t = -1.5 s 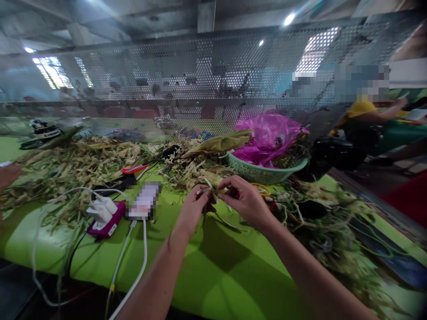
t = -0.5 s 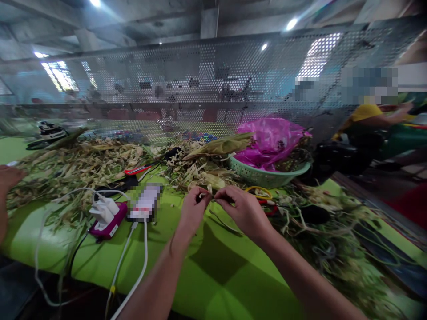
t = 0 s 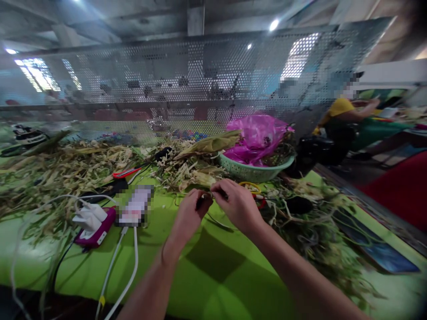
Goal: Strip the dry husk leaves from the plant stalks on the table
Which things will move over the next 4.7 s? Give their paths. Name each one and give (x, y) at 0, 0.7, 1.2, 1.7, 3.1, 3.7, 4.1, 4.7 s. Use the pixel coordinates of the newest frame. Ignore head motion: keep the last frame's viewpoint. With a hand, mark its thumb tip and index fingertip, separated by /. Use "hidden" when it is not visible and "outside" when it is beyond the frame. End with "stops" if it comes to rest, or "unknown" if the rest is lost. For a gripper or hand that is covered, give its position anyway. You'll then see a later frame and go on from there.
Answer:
small pale green husk piece with stem: (208, 196) (208, 203) (204, 190) (216, 195) (217, 218) (224, 210) stops
left hand: (209, 199)/(210, 198) (207, 197)/(206, 199) (201, 192)/(201, 193) (216, 204)/(209, 202) (189, 232)/(189, 230) (182, 234)/(184, 230) (171, 234)/(173, 232) (174, 244)/(176, 238)
right hand: (216, 193)/(212, 194) (208, 193)/(211, 193) (212, 186)/(217, 188) (214, 184)/(219, 188) (221, 209)/(227, 209) (231, 205)/(236, 206) stops

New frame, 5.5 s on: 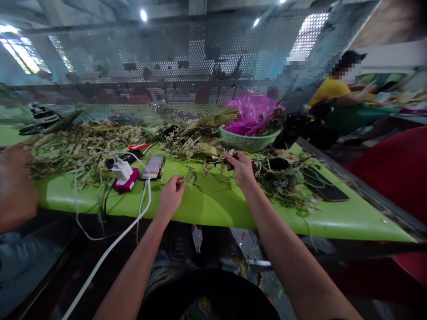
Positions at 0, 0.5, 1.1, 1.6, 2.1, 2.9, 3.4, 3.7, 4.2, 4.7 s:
small pale green husk piece with stem: (223, 163) (218, 163) (214, 164) (208, 166) (202, 172) (210, 189) stops
narrow green husk strip: (222, 180) (222, 180) (222, 180) (222, 180) (216, 171) (209, 166) (211, 162) (210, 163) (205, 164) (202, 165)
left hand: (184, 182)/(184, 180) (214, 164)/(215, 159) (213, 164)/(213, 165) (207, 157)/(207, 160) (204, 161)/(205, 163) (209, 160)/(208, 161) (207, 158)/(206, 154) (209, 158)/(207, 159) (205, 154)/(206, 155) (198, 150)/(199, 150)
right hand: (226, 154)/(230, 158) (217, 161)/(221, 164) (212, 157)/(216, 160) (218, 156)/(218, 158) (226, 173)/(224, 174) (215, 167)/(214, 169) (216, 159)/(218, 162) (214, 161)/(215, 164) (209, 168)/(212, 169) (207, 171)/(211, 172)

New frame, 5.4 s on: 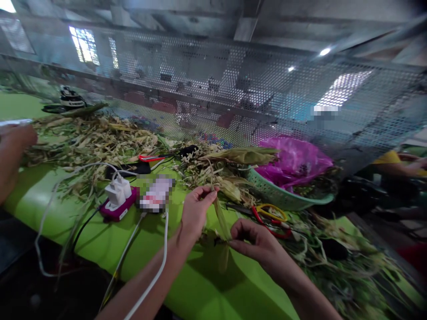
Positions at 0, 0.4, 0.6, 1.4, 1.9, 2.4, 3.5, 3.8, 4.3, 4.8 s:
narrow green husk strip: (221, 218) (226, 229) (227, 230) (230, 227) (229, 225) (232, 221) (232, 189) hidden hidden hidden
yellowish husk bundle: (230, 189) (230, 189) (230, 189) (230, 189) (230, 189) (230, 189) (230, 189) (233, 189) (244, 183) (228, 180)
left hand: (219, 192)/(218, 191) (226, 205)/(224, 202) (227, 206)/(224, 206) (236, 218)/(230, 213) (234, 212)/(227, 212) (235, 218)/(229, 215) (223, 206)/(221, 203) (231, 201)/(229, 198) (250, 195)/(247, 187) (229, 183)/(233, 186)
right hand: (229, 240)/(234, 241) (229, 207)/(230, 204) (225, 202)/(230, 206) (241, 199)/(241, 196) (236, 201)/(235, 197) (239, 200)/(242, 198) (236, 195)/(236, 192) (242, 192)/(244, 192) (251, 193)/(251, 190) (231, 205)/(223, 199)

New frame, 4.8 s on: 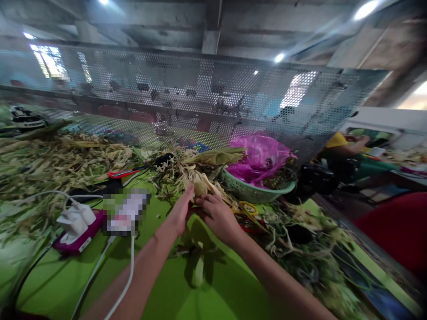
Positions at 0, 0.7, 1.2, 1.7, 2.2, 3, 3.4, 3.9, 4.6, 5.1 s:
yellowish husk bundle: (199, 185) hidden hidden hidden hidden hidden hidden hidden (198, 197) (198, 197)
long tan husk leaf: hidden (223, 180) (213, 187) (210, 185) (227, 186) (209, 215) (211, 217) (211, 216) (241, 192) (240, 203)
torn pale husk piece: hidden hidden hidden hidden hidden hidden hidden hidden (158, 162) (207, 175)
right hand: (202, 209)/(194, 205) (227, 186)/(227, 186) (218, 190)/(222, 191) (227, 186)/(228, 180) (235, 179)/(234, 180) (213, 199)/(212, 204) (213, 202)/(213, 205) (212, 201)/(214, 205) (245, 179)/(246, 181) (236, 184)/(236, 183)

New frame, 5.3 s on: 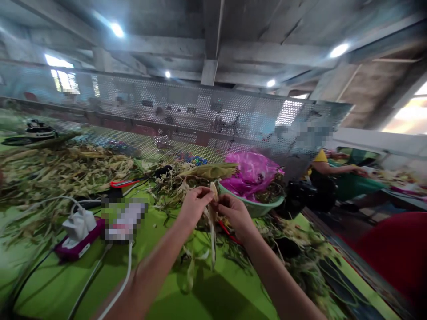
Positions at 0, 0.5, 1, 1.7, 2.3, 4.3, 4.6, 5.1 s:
long tan husk leaf: (213, 222) (187, 230) (203, 200) (200, 183) (196, 186) (186, 190) (188, 183) (186, 188)
left hand: (213, 193)/(214, 194) (202, 203)/(203, 204) (200, 210)/(204, 211) (187, 186)/(187, 188) (233, 236)/(238, 221) (208, 191)/(211, 193) (204, 197)/(204, 201) (210, 203)/(205, 200)
right hand: (212, 203)/(216, 205) (204, 198)/(207, 201) (206, 203)/(210, 202) (222, 192)/(226, 192) (215, 185)/(215, 184) (212, 191)/(217, 194) (205, 203)/(208, 207) (210, 212)/(209, 208)

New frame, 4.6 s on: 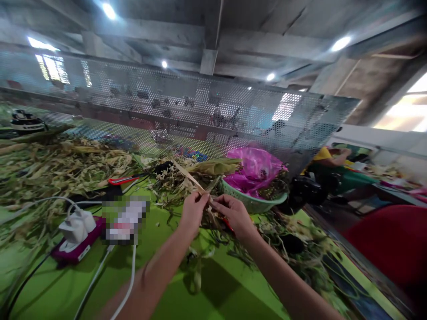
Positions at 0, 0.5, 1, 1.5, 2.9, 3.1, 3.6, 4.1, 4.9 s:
long tan husk leaf: (193, 180) (192, 186) (197, 187) (206, 182) (196, 192) (194, 193) (195, 190) (203, 199) (201, 192)
left hand: (210, 195)/(210, 199) (217, 202)/(211, 199) (218, 204)/(216, 207) (218, 205)/(209, 207) (221, 209)/(217, 210) (220, 208)/(215, 210) (217, 210)/(214, 210) (221, 208)/(217, 209) (220, 212)/(218, 212)
right hand: (212, 202)/(215, 206) (217, 212)/(216, 207) (218, 211)/(217, 211) (216, 212)/(217, 213) (219, 209)/(221, 215) (218, 209)/(219, 211) (218, 211)/(217, 211) (219, 209)/(221, 209) (217, 210)/(221, 213)

